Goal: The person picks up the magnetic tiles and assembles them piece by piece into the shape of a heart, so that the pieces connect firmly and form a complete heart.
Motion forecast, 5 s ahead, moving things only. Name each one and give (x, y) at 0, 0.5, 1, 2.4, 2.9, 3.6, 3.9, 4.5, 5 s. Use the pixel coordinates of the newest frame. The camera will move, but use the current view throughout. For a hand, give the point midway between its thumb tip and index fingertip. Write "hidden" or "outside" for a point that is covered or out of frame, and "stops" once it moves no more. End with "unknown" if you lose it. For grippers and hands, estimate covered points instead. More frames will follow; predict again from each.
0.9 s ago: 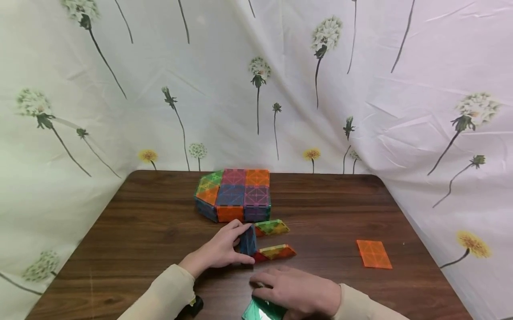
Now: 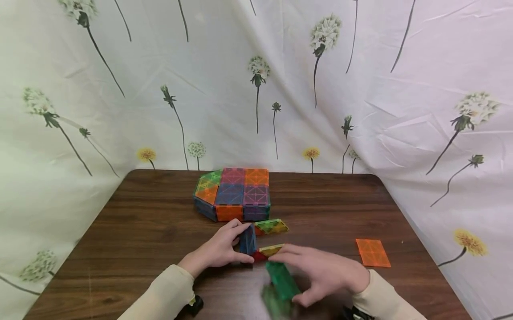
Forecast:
green square magnetic tile: (282, 280) (294, 234) (291, 235) stops
orange square magnetic tile: (373, 252) (373, 252) (373, 252) (365, 253) (364, 252) (307, 231) (280, 234) (268, 235) (268, 234)
right hand: (268, 277) (283, 233) (279, 236) (352, 255) (353, 254) (295, 232) (269, 234) (258, 234) (263, 232)

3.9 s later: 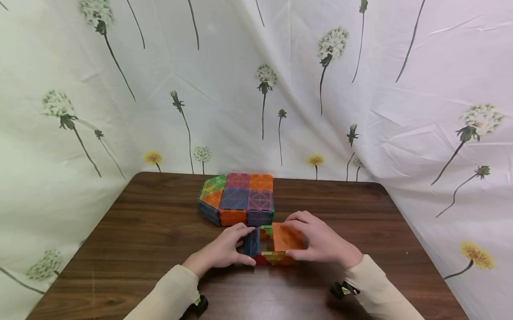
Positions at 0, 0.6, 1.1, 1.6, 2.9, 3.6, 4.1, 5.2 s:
green square magnetic tile: (294, 243) (294, 243) (294, 241) (297, 241) (285, 240) (268, 230) (265, 227) (266, 226)
orange square magnetic tile: (287, 237) (275, 238) (274, 238) (276, 238) (264, 258) (247, 245) (245, 239) (245, 238)
small trapezoid magnetic tile assembly: (269, 245) (269, 245) (271, 245) (274, 245) (261, 242) (247, 231) (246, 225) (247, 223)
left hand: (246, 243) (246, 243) (250, 241) (253, 240) (238, 240) (220, 234) (216, 221) (235, 222)
right hand: (274, 238) (262, 239) (268, 237) (273, 239) (271, 238) (257, 231) (260, 221) (253, 183)

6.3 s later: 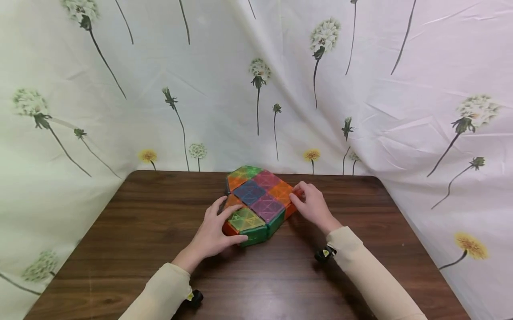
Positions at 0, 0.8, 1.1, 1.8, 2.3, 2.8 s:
green square magnetic tile: (254, 236) (232, 223) (231, 221) (235, 220) (231, 208) (231, 204)
small trapezoid magnetic tile assembly: (244, 221) (234, 204) (234, 204) (235, 200) (242, 188) (244, 185)
large multicolored magnetic tile assembly: (260, 192) (269, 198) (270, 198) stops
left hand: (235, 221) (215, 212) (221, 212) (230, 212) (229, 200) (228, 197)
right hand: (280, 193) (278, 219) (279, 213) (281, 189) (286, 201) (284, 206)

